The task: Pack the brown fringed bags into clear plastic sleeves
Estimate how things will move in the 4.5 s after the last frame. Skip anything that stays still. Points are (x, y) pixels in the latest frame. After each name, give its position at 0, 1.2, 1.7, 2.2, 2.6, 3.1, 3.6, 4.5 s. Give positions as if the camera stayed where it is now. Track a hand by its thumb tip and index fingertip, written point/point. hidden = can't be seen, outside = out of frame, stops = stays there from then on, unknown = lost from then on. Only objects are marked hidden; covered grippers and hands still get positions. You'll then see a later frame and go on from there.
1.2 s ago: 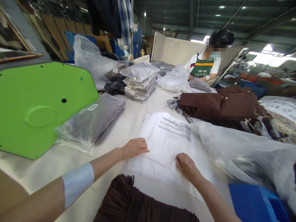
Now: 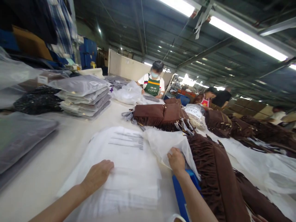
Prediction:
clear plastic sleeve with printed text: (121, 165) (116, 172) (116, 172) (116, 172) (116, 172) (116, 172) (116, 172) (117, 162)
left hand: (108, 168)/(111, 172) outside outside outside outside outside outside (107, 176)/(105, 174)
right hand: (168, 151)/(169, 150) (156, 193)/(157, 185) (171, 172)/(170, 169) (168, 164)/(169, 158) outside unknown

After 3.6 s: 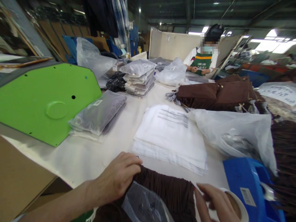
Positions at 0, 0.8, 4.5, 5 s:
brown fringed bag: (155, 194) (153, 172) hidden hidden
clear plastic sleeve with printed text: (170, 136) (169, 128) hidden (167, 156)
left hand: (134, 168)/(141, 172) (161, 137)/(159, 135) unknown
right hand: (193, 188)/(194, 182) (175, 141)/(174, 140) unknown

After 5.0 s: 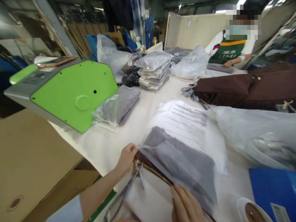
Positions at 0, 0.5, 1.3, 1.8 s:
brown fringed bag: hidden (175, 162) (172, 137) (156, 124)
clear plastic sleeve with printed text: (179, 154) (178, 150) (171, 130) (156, 124)
left hand: (139, 146)/(136, 153) (137, 142)/(135, 150) (139, 148)/(136, 151) (132, 156)/(134, 160)

